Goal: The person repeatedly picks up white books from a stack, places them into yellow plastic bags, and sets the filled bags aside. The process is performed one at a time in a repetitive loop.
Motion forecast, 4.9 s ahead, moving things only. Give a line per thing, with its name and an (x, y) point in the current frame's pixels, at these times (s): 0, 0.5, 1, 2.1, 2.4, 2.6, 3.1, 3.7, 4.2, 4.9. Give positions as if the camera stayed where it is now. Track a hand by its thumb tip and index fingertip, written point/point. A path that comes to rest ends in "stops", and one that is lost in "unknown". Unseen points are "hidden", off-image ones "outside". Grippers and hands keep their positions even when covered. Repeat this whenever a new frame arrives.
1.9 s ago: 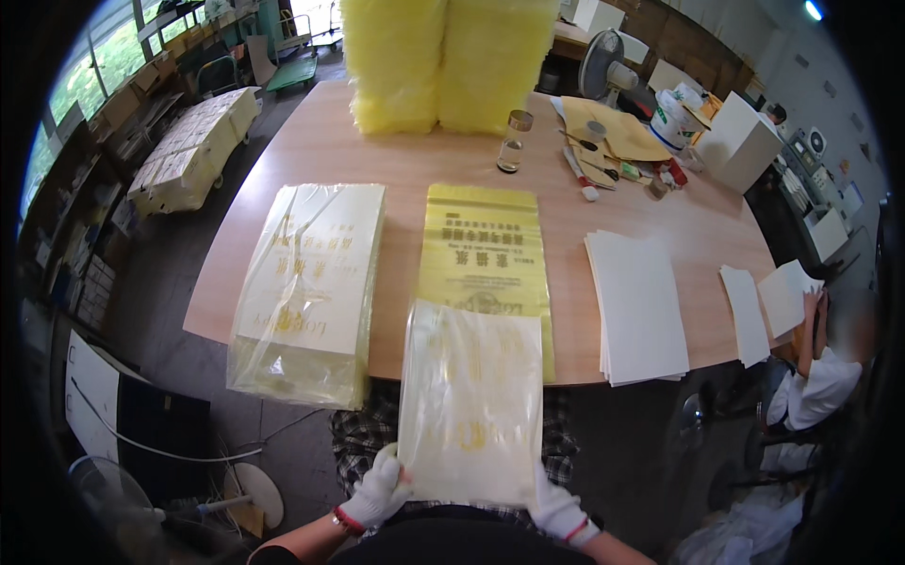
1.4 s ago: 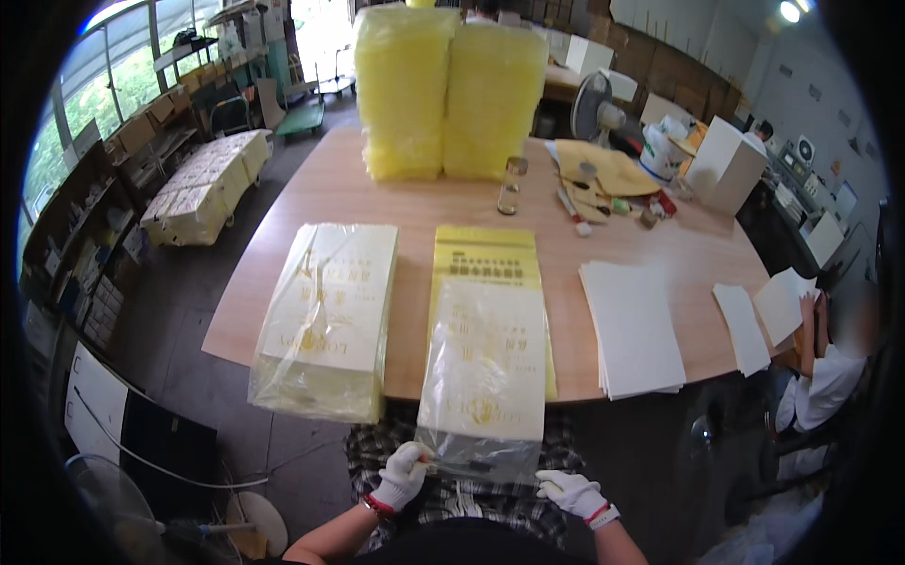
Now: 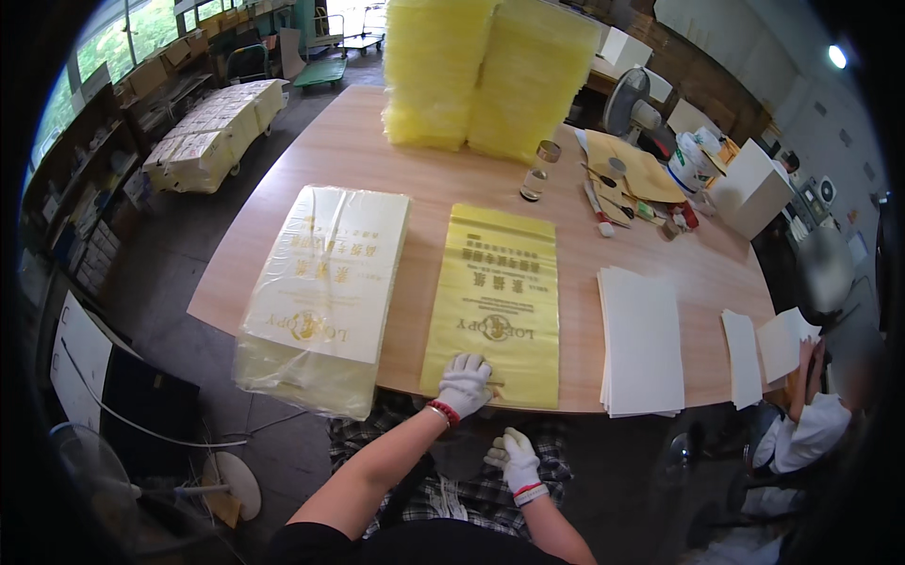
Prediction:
yellow plastic bag: (495, 299) (505, 302) (517, 304) (507, 317) (507, 317) (507, 317) (499, 306) (498, 298) (491, 356) (470, 435)
white book: (643, 340) (643, 340) (643, 340) (623, 377) (579, 420) (579, 409) (527, 427) (491, 407) (469, 424) (473, 432)
left hand: (491, 383)/(489, 373) (488, 367)/(487, 364) (490, 333)/(497, 318) (563, 424)/(569, 424) (529, 455)/(537, 431) (536, 485)/(548, 443) (543, 413)/(551, 394) (473, 380)/(471, 364) (415, 407)/(408, 399) (395, 521)/(405, 495)
right hand: (507, 437)/(508, 429) (497, 382)/(493, 377) (497, 377)/(510, 365) (591, 432)/(595, 426) (611, 445)/(597, 440) (566, 441)/(562, 427) (539, 453)/(545, 434) (547, 375)/(558, 347) (530, 444)/(552, 402) (505, 537)/(503, 513)

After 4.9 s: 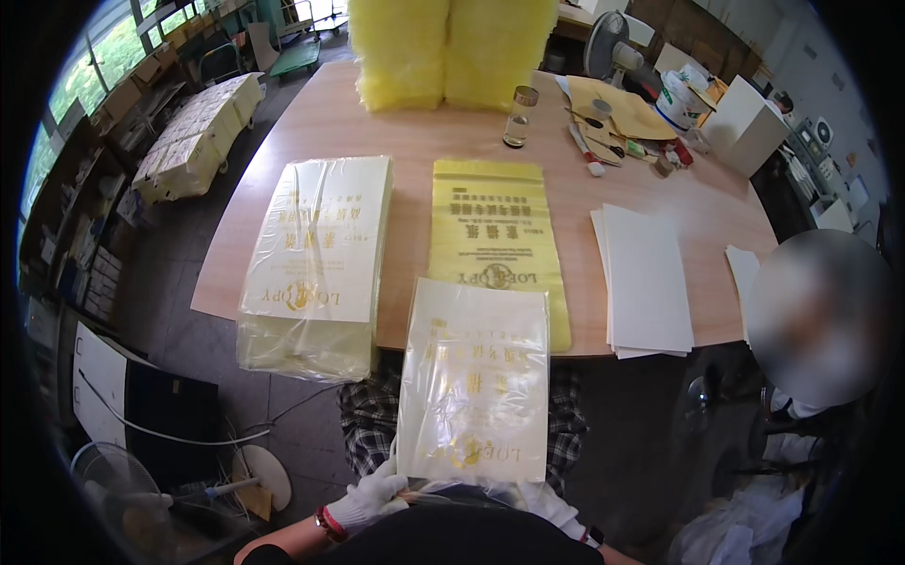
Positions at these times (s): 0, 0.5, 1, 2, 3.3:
yellow plastic bag: (475, 386) (498, 329) (313, 256) (320, 249) (320, 249)
white book: (475, 381) (500, 321) (317, 236) (323, 232) (323, 232)
yellow plastic bag: (493, 247) (493, 247) (493, 247) (510, 232) (568, 260)
left hand: (410, 484)/(418, 456) (448, 395)/(448, 394) (261, 305)/(264, 301) (500, 322)/(494, 322) (484, 301)/(491, 270)
right hand: (522, 493)/(518, 467) (560, 395)/(559, 386) (366, 339)/(356, 338) (513, 381)/(506, 376) (609, 342)/(631, 313)

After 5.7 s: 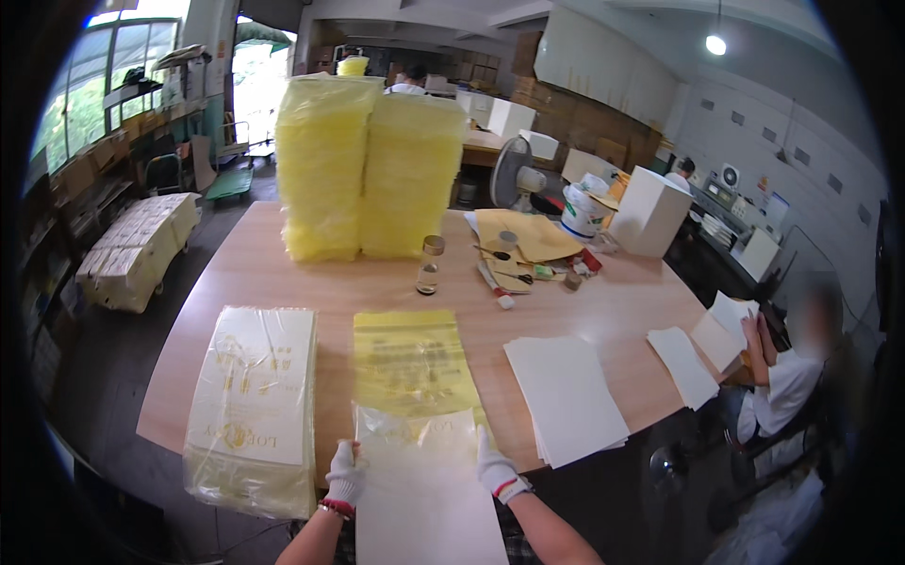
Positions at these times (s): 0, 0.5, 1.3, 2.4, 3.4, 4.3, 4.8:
yellow plastic bag: (413, 395) (424, 486) (434, 471) (260, 398) stops
white book: (424, 494) (426, 512) (434, 460) (261, 381) stops
yellow plastic bag: hidden (417, 388) (417, 388) (417, 398) (424, 385) (434, 411) (434, 411)
white book: (567, 397) (567, 397) (567, 397) (567, 397) (567, 397) (573, 397) (588, 402)
left hand: (358, 453)/(356, 447) (371, 554)/(362, 543) (397, 539)/(399, 539) (437, 479)/(432, 468) (422, 409)/(427, 404) (476, 506)/(483, 485) (522, 503)/(523, 497)
right hand: (479, 460)/(484, 431) (488, 557)/(504, 524) (492, 522)/(481, 519) (471, 524)/(463, 525) (425, 457)/(433, 445) (546, 465)/(562, 435) (562, 451)/(568, 438)

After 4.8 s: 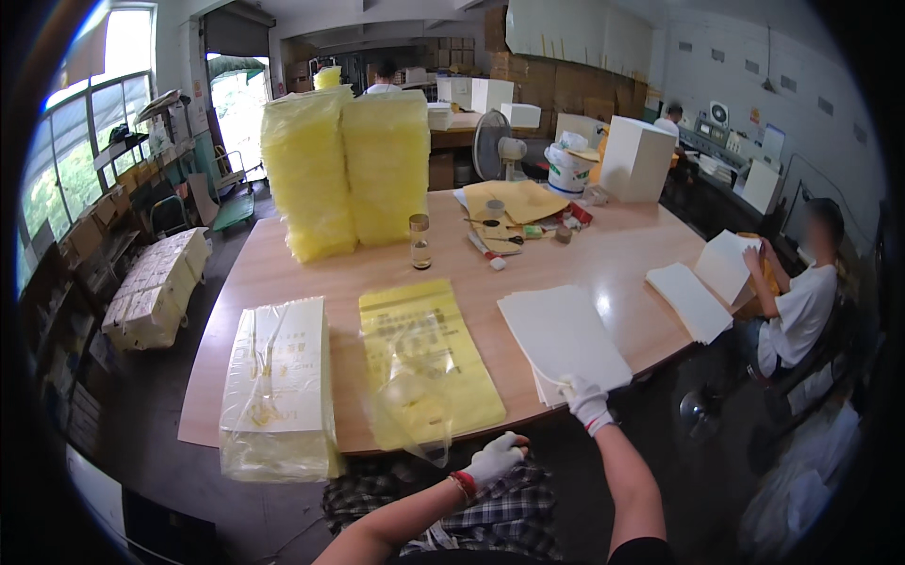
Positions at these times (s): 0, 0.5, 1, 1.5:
yellow plastic bag: (420, 367) (420, 367) (397, 368) (405, 369)
white book: (566, 339) (513, 424) (491, 399) (434, 450)
left hand: (518, 447)/(520, 442) (481, 465)/(472, 442) (394, 397)/(378, 372) (460, 451)/(458, 430)
right hand: (553, 393)/(557, 379) (539, 440)/(528, 435) (510, 458)/(514, 436) (485, 439)/(500, 418)

